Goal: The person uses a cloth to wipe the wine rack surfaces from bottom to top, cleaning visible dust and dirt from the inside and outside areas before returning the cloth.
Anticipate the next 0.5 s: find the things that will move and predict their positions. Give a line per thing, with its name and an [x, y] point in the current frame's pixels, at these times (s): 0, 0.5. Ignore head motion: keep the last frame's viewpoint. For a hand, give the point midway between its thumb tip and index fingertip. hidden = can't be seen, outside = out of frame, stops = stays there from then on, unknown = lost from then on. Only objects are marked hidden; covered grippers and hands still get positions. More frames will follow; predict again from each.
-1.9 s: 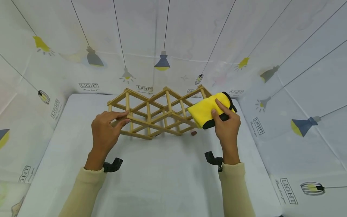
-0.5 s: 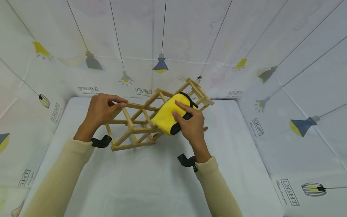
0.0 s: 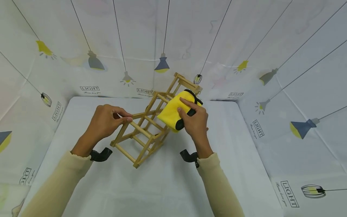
left hand: [138, 119] [147, 135]

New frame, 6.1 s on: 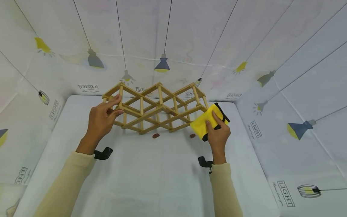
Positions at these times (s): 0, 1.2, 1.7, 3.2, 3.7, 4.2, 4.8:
wooden lattice wine rack: [158, 110] [158, 109] [164, 106] stops
yellow cloth with black trim: [209, 122] [182, 131] [175, 131] hidden [165, 122] [162, 125] [159, 126]
left hand: [127, 104] [128, 104] [134, 101] [138, 102] [136, 94] [140, 91] [140, 91]
right hand: [213, 116] [188, 123] [178, 124] unknown

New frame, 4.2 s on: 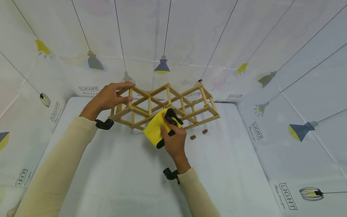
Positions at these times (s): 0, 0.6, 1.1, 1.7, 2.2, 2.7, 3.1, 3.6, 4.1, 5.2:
yellow cloth with black trim: [162, 127] [159, 128] [135, 129] [137, 126] [141, 130] [144, 133] [118, 139] [119, 140] [130, 142] [136, 141]
right hand: [166, 122] [162, 123] [138, 126] [141, 124] [145, 126] [147, 127] [122, 130] [121, 133] [130, 134] [142, 133]

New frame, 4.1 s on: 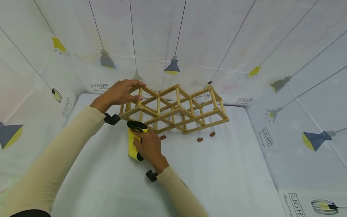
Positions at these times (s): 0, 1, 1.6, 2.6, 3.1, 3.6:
yellow cloth with black trim: [137, 140] [143, 140] [144, 143] [167, 144] [172, 141] hidden
right hand: [138, 133] [149, 133] [151, 135] [175, 135] [183, 131] unknown

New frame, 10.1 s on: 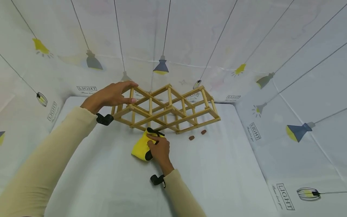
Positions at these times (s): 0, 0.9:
yellow cloth with black trim: [146, 145] [169, 141]
right hand: [155, 136] [177, 135]

